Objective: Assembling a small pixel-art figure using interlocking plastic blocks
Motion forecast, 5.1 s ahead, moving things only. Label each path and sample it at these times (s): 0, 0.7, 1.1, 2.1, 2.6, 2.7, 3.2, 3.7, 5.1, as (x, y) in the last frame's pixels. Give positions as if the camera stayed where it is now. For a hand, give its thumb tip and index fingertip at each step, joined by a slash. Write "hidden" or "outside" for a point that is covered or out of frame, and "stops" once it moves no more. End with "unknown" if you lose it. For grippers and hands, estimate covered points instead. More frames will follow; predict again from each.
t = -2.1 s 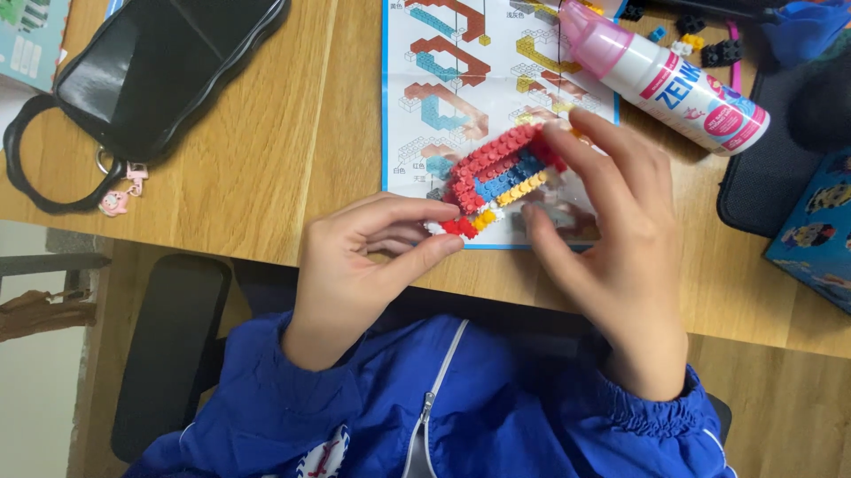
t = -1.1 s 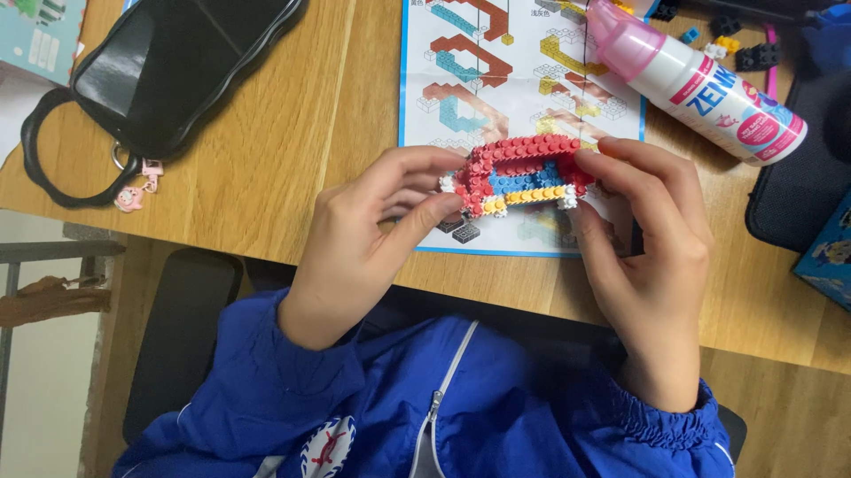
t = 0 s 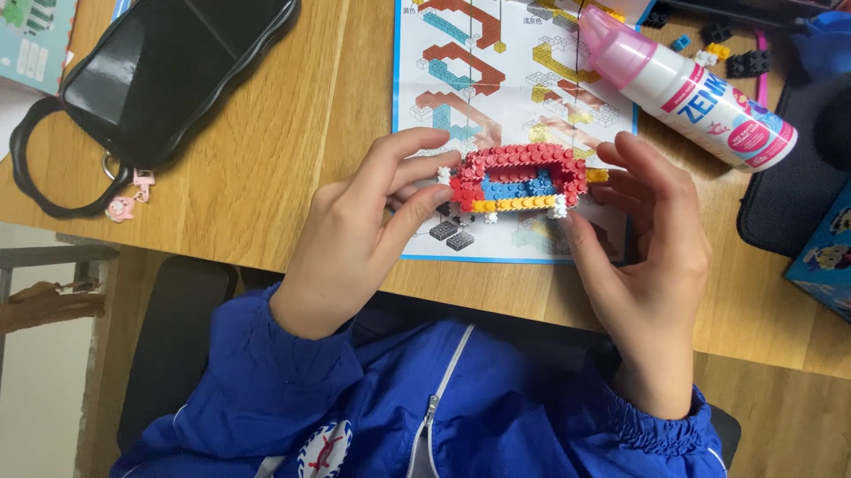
small white, red and yellow block piece: (461, 193) (463, 194) (462, 196) (470, 215) (482, 216) (479, 210) (478, 214) (458, 184) (460, 204)
left hand: (441, 194)/(440, 142) (443, 197)/(442, 147) (444, 204)/(449, 165) (477, 255)/(450, 240) (523, 251)/(492, 253) (516, 246)/(486, 248) (489, 233)/(483, 220) (448, 207)/(456, 192) (436, 205)/(431, 183)
right hand: (571, 211)/(626, 145) (575, 212)/(618, 147) (569, 211)/(607, 155) (569, 211)/(597, 161) (568, 212)/(587, 169) (565, 213)/(584, 172) (564, 213)/(594, 164) stops

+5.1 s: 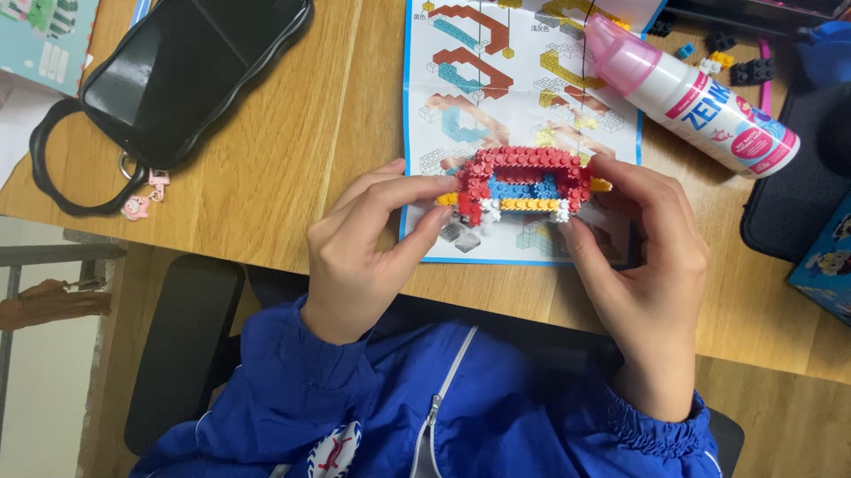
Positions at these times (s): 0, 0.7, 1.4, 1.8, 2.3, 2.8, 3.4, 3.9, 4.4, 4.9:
small white, red and yellow block piece: (468, 206) (488, 213) (499, 214) (494, 218) (496, 240) (518, 269) (503, 260) (490, 283) (499, 255) (463, 220)
left hand: (444, 206)/(440, 185) (462, 207)/(464, 189) (472, 210)/(470, 192) (470, 209)/(462, 196) (469, 230)/(458, 227) (484, 279)/(475, 277) (477, 253)/(462, 249) (477, 262)/(471, 259) (493, 275)/(484, 232) (468, 245)/(451, 216)
right hand: (569, 217)/(599, 164) (569, 217)/(593, 170) (571, 217)/(590, 173) (570, 216)/(594, 168) (515, 285)/(516, 248) (526, 285)/(524, 293) (517, 295)/(506, 283) (503, 308)/(511, 298) (523, 263)/(527, 248) (482, 258)/(482, 232)

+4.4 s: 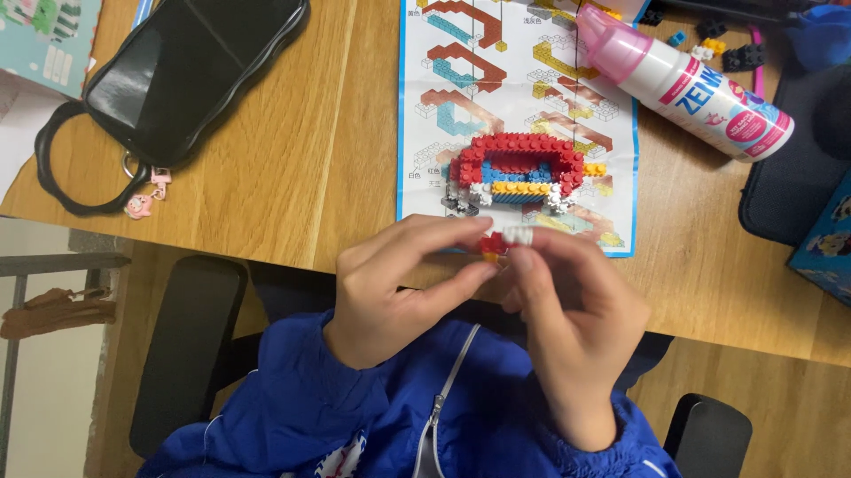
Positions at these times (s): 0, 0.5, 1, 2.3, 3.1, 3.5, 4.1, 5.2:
small white, red and yellow block piece: (496, 244) (460, 211) (453, 210) (475, 224) (469, 228) (476, 220) (476, 203) (472, 206)
left hand: (490, 264)/(480, 221) (465, 236)/(447, 207) (464, 219)/(447, 167) (456, 243)/(467, 197) (451, 230)/(465, 186) (467, 230)/(467, 185) (471, 213)/(463, 175) (466, 208)/(452, 185)
right hand: (520, 253)/(524, 238) (480, 248)/(479, 223) (484, 231)/(480, 215) (464, 254)/(471, 246) (486, 245)/(499, 219) (484, 245)/(507, 217) (481, 235)/(504, 205) (490, 228)/(511, 220)

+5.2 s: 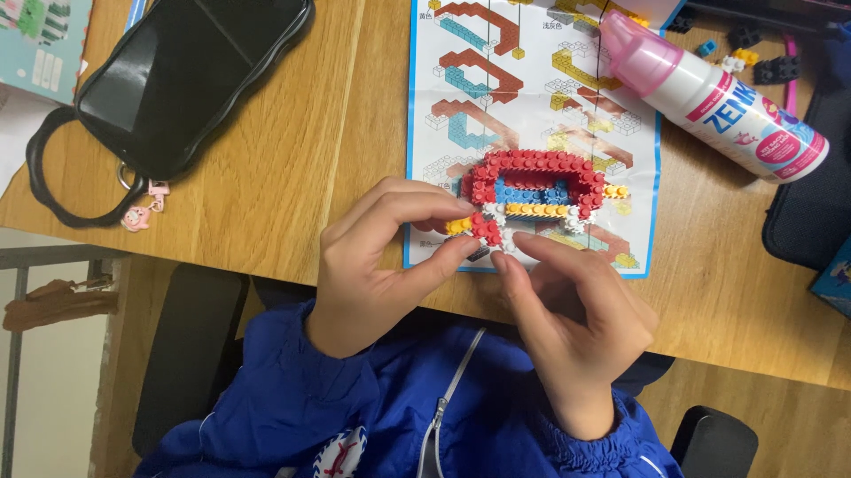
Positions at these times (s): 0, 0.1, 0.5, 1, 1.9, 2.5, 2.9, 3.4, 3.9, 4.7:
small white, red and yellow block piece: (484, 230) (484, 230) (486, 229) (475, 248) (471, 261) (466, 190) (477, 189) (478, 188) (474, 188) (475, 195)
left hand: (477, 235)/(464, 212) (479, 234)/(462, 212) (470, 232)/(459, 209) (463, 228)/(469, 208) (470, 272)/(474, 226) (464, 201)/(457, 157) (473, 197)/(463, 153) (467, 192)/(462, 148) (471, 198)/(460, 152) (485, 218)/(463, 158)
right hand: (501, 251)/(524, 244) (501, 251)/(524, 244) (501, 250)/(526, 246) (482, 283)/(498, 274) (470, 278)/(516, 269) (517, 270)/(541, 260) (529, 280)/(541, 272) (548, 292)/(546, 280) (585, 272)/(600, 252) (565, 234)/(618, 174)

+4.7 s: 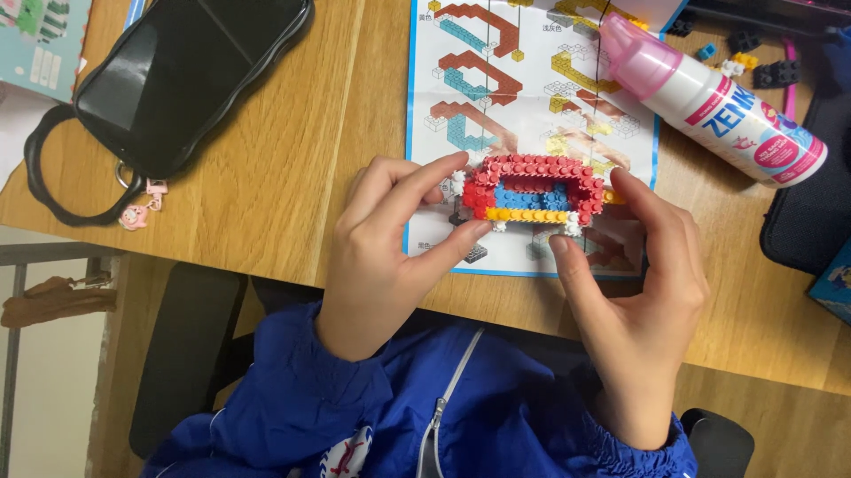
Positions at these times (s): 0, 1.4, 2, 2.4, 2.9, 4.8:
small white, red and yellow block piece: (473, 198) (471, 228) (474, 232) (476, 234) (477, 236) (463, 213)
left hand: (484, 221)/(462, 161) (502, 243)/(447, 232) (513, 253)/(452, 233) (514, 254)/(455, 234) (511, 256)/(454, 235) (467, 228)/(450, 209)
right hand: (563, 238)/(617, 178) (555, 241)/(604, 192) (562, 244)/(611, 194) (563, 245)/(612, 195) (566, 243)/(633, 184) outside

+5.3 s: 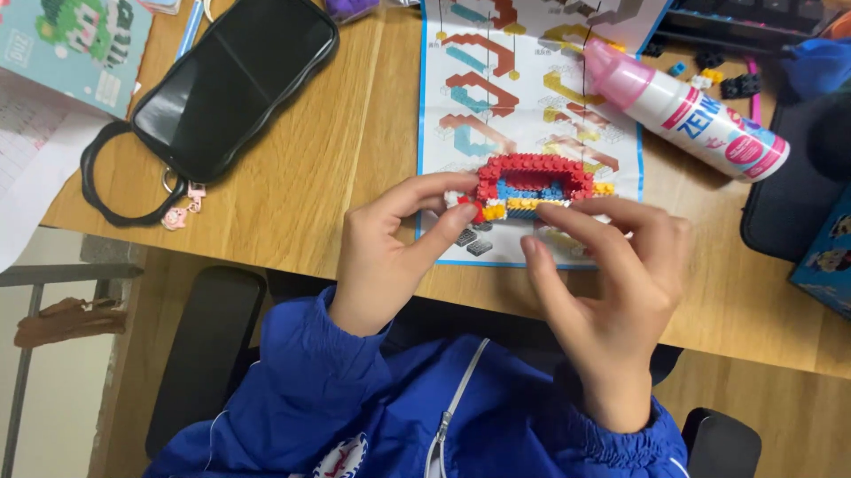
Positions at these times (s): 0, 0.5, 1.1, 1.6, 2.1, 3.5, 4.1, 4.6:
small white, red and yellow block piece: (473, 208) (483, 218) (476, 223) (479, 230) (478, 234) (485, 232) (481, 229) (475, 232)
left hand: (469, 209)/(475, 187) (486, 239)/(484, 182) (479, 242)/(476, 190) (482, 247)/(482, 204) (479, 253)/(481, 197) (469, 250)/(468, 207) (466, 238)/(471, 206) (473, 248)/(463, 192)
right hand: (532, 230)/(546, 210) (506, 227)/(506, 220) (499, 236)/(500, 227) (506, 243)/(506, 234) (502, 248)/(502, 233) (481, 264)/(497, 244) (489, 252)/(500, 245) (492, 249)/(500, 242)

